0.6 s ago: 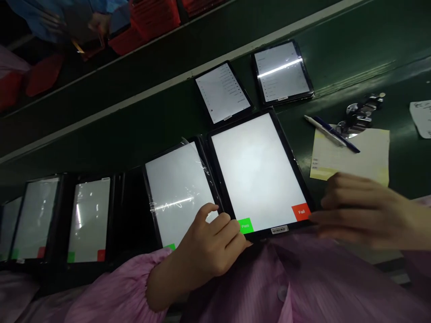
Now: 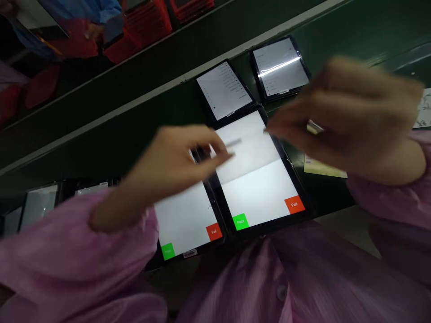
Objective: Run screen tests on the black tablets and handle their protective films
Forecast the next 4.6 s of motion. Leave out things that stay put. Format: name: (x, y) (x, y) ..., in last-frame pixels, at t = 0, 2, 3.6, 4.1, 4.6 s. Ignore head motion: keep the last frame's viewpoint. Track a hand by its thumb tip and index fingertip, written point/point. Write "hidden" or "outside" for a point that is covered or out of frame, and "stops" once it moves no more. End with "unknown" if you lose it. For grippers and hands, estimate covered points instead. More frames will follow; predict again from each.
black tablet: (185, 214) (185, 214) (185, 214) (196, 203) (196, 198)
clear protective film: (248, 148) (261, 205) (238, 172) stops
clear protective film: (185, 214) (185, 214) (167, 222) (168, 175) (162, 113)
left hand: (237, 153)/(224, 158) (177, 148)/(182, 141) (76, 233)/(78, 238) (127, 162)/(153, 153) (122, 166)/(145, 157)
right hand: (280, 120)/(275, 131) (278, 241)/(281, 238) (217, 283)/(218, 278) (149, 151)/(152, 153) (143, 98)/(152, 98)

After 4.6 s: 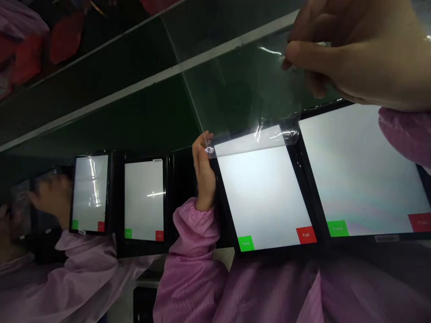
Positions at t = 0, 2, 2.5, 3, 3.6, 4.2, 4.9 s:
black tablet: (263, 190) (256, 193) (256, 193) (256, 193) (264, 202) (267, 202) (277, 205)
black tablet: (367, 170) (367, 170) (367, 170) (367, 170) (367, 170) (382, 190) (429, 198)
clear protective film: (239, 85) (269, 201) stops
left hand: (199, 146)/(211, 138) (252, 270)/(234, 238) unknown
right hand: (275, 57)/(300, 58) (393, 227)/(373, 211) unknown

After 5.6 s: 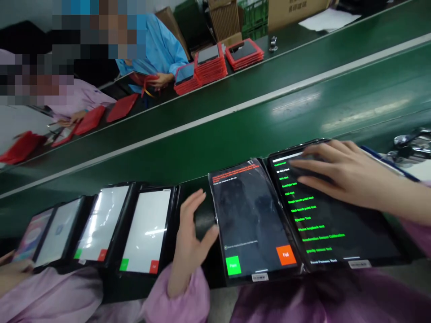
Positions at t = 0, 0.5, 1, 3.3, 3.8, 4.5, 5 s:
black tablet: (251, 221) (251, 221) (251, 221) (256, 222) (222, 179) (242, 134) (242, 134)
black tablet: (327, 208) (327, 208) (327, 208) (329, 206) (317, 160) (305, 115) (305, 115)
black tablet: hidden hidden hidden hidden (261, 233) (244, 215) (256, 208)
clear protective film: (327, 208) (327, 208) (327, 208) (327, 208) (314, 155) (305, 115) (305, 115)
clear protective film: (251, 221) (251, 221) (251, 221) (251, 221) (221, 180) (242, 134) (242, 134)
clear protective film: hidden hidden hidden hidden hidden (323, 197) (320, 208)
left hand: (218, 217)/(209, 193) (206, 198)/(215, 188) (218, 192)/(223, 185) (210, 227)/(218, 221) (188, 176)/(191, 183) (206, 163)/(214, 169) (260, 205)/(249, 186)
right hand: (303, 178)/(290, 167) (301, 175)/(290, 173) (291, 169)/(285, 169) (378, 207)/(352, 191) unknown

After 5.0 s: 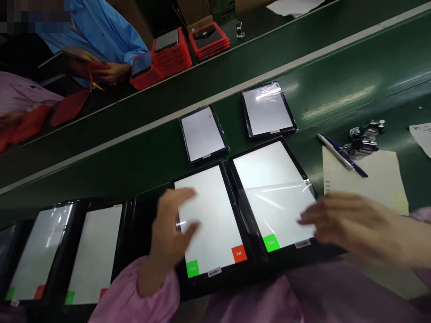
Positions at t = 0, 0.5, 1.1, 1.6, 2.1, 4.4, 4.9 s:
clear protective film: (277, 211) (294, 246) (275, 182) (248, 128) (255, 130) (287, 196) (287, 196)
clear protective film: (209, 220) (209, 220) (209, 220) (209, 220) (209, 220) (189, 221) (206, 230)
left hand: (204, 223)/(200, 198) (273, 299)/(288, 287) (239, 166)/(242, 151) (205, 172)/(202, 169) (213, 214)/(208, 210) (117, 298)/(142, 295) unknown

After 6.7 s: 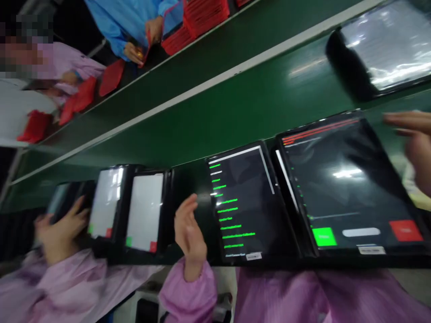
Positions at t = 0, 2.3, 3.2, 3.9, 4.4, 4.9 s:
black tablet: (248, 205) (253, 209) (250, 215) stops
black tablet: (347, 184) (340, 200) (345, 207) stops
left hand: (183, 226)/(190, 206) (198, 154)/(212, 154) (218, 236)/(205, 214) (212, 184)/(216, 171) (218, 179)/(221, 169) (200, 179)/(202, 176)
right hand: (406, 139)/(372, 123) (398, 102)/(370, 111) (341, 267)/(314, 253) (301, 165)/(290, 156) (295, 155)/(288, 153) (381, 111)/(361, 102)

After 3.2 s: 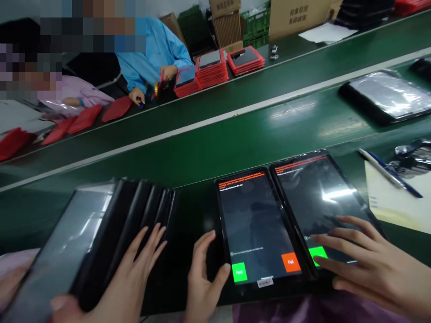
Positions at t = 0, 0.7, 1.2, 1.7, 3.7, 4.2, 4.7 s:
left hand: (226, 256)/(212, 233) (221, 202)/(223, 190) (224, 198)/(227, 189) (210, 197)/(209, 195) (215, 209)/(206, 194) (222, 232)/(216, 226) unknown
right hand: (341, 273)/(317, 265) (295, 183)/(285, 177) (289, 176)/(283, 175) (339, 148)/(327, 141) (349, 169)/(338, 157) unknown

